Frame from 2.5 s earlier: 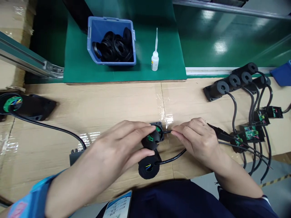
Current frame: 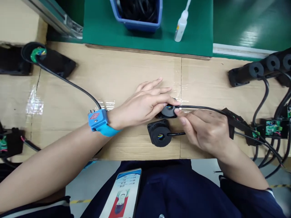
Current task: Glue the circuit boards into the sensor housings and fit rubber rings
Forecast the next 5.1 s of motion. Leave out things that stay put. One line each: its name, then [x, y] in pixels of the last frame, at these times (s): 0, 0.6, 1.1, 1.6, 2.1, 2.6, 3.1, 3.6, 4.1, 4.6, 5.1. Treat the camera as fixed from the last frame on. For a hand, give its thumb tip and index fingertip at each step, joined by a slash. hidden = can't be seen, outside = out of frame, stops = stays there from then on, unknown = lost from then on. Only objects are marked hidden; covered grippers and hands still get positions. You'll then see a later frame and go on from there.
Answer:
black sensor housing with cable: [169, 110] [159, 114] [170, 105] [174, 95] [170, 97] [175, 95] [176, 96] [177, 99] [178, 104] [181, 106] [183, 106]
black sensor housing with cable: [160, 133] [160, 133] [160, 133] [160, 133] [160, 133] [160, 133] [160, 133] [160, 133] [163, 130] [163, 128] [163, 131]
black rubber ring: [169, 110] [168, 110] [169, 108] [169, 105] [168, 106] [169, 105] [170, 105] [171, 104] [169, 107] [171, 106] [171, 107]
left hand: [164, 103]/[175, 103] [165, 103]/[179, 102] [161, 105]/[175, 99] [159, 124]/[164, 122] [170, 149]/[155, 143] [165, 131]/[160, 124] [169, 126]/[166, 125] [182, 156]/[172, 121] [157, 144]/[164, 144] [151, 140]/[166, 139] [156, 139]/[162, 139]
right hand: [181, 119]/[178, 115] [179, 118]/[179, 121] [180, 120]/[177, 114] [178, 122]/[175, 112] [179, 120]/[175, 110] [178, 121]/[176, 110] [175, 125]/[175, 110] [184, 143]/[178, 130] [183, 136]/[177, 128] [185, 135]/[178, 130] [184, 133]/[179, 126]

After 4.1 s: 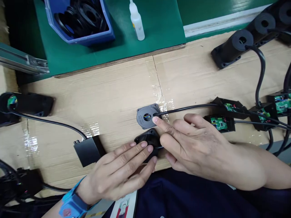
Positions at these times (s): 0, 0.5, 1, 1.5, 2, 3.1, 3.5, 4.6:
black sensor housing with cable: [148, 116] [149, 116] [150, 117] [149, 116] [151, 116] [155, 96] [211, 50] [212, 55]
black sensor housing with cable: [149, 143] [151, 138] [151, 142] [149, 145] [147, 149] [149, 118] [190, 67] [189, 75]
black rubber ring: [147, 117] [148, 116] [149, 117] [148, 117] [149, 116] [157, 93] [215, 42] hidden
left hand: [145, 160]/[151, 160] [141, 155]/[155, 151] [147, 152]/[150, 153] [151, 156]/[147, 154] [150, 128]/[149, 119] [139, 133]/[134, 121] [142, 133]/[139, 124] outside
right hand: [168, 147]/[163, 138] [171, 145]/[164, 139] [169, 144]/[163, 136] [167, 144]/[162, 135] [173, 153]/[165, 144] [168, 117]/[177, 117] [221, 60]/[226, 64] outside/[87, 185]

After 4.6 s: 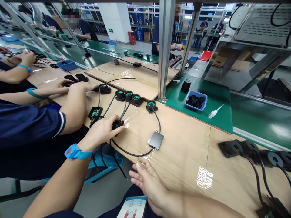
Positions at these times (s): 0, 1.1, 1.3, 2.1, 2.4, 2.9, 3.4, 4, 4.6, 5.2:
black sensor housing with cable: [151, 107] [156, 108] [159, 108] [192, 122] [195, 123] [187, 122] [183, 141] stops
black sensor housing with cable: [136, 100] [146, 106] [149, 108] [192, 135] [185, 134] [180, 134] [180, 156] stops
white glue bottle: [213, 114] [213, 114] [213, 114] [213, 114] [213, 114] [213, 114] [213, 114] [213, 114] [220, 115] [236, 147]
black rubber ring: hidden hidden hidden hidden hidden hidden hidden hidden [170, 124] [165, 130]
left hand: [126, 125]/[121, 121] [148, 105]/[149, 102] [152, 109]/[154, 106] [179, 121]/[184, 114] [190, 116]/[195, 117] [186, 112]/[191, 113] [191, 119]/[192, 116] [192, 101]/[193, 101] [174, 124]/[173, 124] [166, 131]/[168, 128]
right hand: [138, 162]/[137, 159] [161, 165]/[158, 165] [180, 161]/[181, 153] [268, 214]/[253, 193] [264, 207]/[253, 195] [251, 207]/[245, 198] [269, 207]/[268, 199] [218, 120]/[221, 118] [214, 113]/[214, 115] [233, 144]/[225, 144]

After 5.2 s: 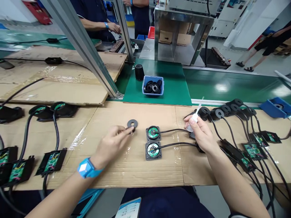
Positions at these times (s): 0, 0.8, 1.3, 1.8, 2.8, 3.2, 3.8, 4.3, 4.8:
black sensor housing with cable: [153, 150] [163, 151] [156, 150] [157, 154] [156, 154] [156, 153] [156, 153] [160, 153] [164, 153]
white glue bottle: [193, 120] [198, 124] [198, 128] [191, 140] [186, 143] [186, 143] [185, 149] [191, 135] [182, 137]
black rubber ring: [130, 131] [135, 140] stops
left hand: [129, 133]/[133, 128] [166, 156]/[166, 140] [160, 155]/[159, 142] [162, 157]/[156, 152] [162, 159]/[155, 152] [162, 159]/[155, 151] [161, 159]/[152, 145] [162, 161]/[157, 145] [162, 161]/[160, 147]
right hand: [190, 119]/[185, 120] [204, 117]/[198, 122] [199, 123]/[197, 127] [184, 141]/[184, 138] [177, 146]/[179, 141] [176, 146]/[179, 141] [175, 152]/[177, 144] [187, 134]/[186, 136] [172, 138]/[180, 139]

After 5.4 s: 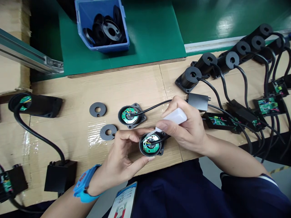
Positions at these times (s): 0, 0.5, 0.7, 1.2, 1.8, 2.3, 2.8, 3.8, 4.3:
black sensor housing with cable: [131, 116] [131, 116] [129, 118] [123, 130] [121, 130] [120, 131] [120, 130] [134, 129] [136, 128]
white glue bottle: [172, 119] [187, 104] [186, 99] [169, 111] [164, 119] [163, 121] [160, 132] [163, 110] [158, 111]
left hand: [149, 155]/[138, 144] [135, 129]/[110, 114] [138, 124]/[123, 110] [127, 131]/[119, 119] [126, 129]/[123, 133] [125, 129]/[123, 132] [124, 129]/[123, 130] [142, 137]/[133, 116] [143, 138]/[133, 116]
right hand: [153, 127]/[168, 123] [180, 95]/[185, 106] [178, 88]/[184, 102] [150, 113]/[161, 112] [141, 126]/[157, 120] [138, 127]/[153, 118] [132, 143]/[153, 129] [143, 111]/[158, 110] [137, 114]/[153, 112]

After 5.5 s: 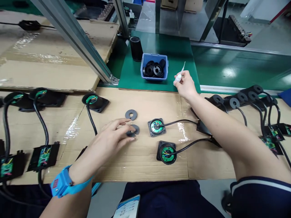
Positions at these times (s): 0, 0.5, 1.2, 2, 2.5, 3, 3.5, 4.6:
black sensor housing with cable: [157, 127] [157, 127] [157, 127] [157, 127] [157, 127] [157, 127] [157, 127] [158, 134]
black rubber ring: [133, 130] [152, 158] [165, 158] [172, 151] [169, 151] [169, 153] stops
left hand: [135, 136]/[134, 130] [165, 178]/[149, 161] [164, 167]/[164, 162] [172, 161]/[179, 149] [168, 158]/[176, 147] [165, 150]/[170, 140] [160, 140]/[159, 128] [160, 139]/[163, 131]
right hand: [170, 80]/[174, 75] [190, 153]/[188, 143] [185, 151]/[187, 148] [181, 179]/[180, 163] [175, 165]/[174, 158] [177, 163]/[174, 157] [176, 161]/[176, 159] [177, 158]/[176, 158]

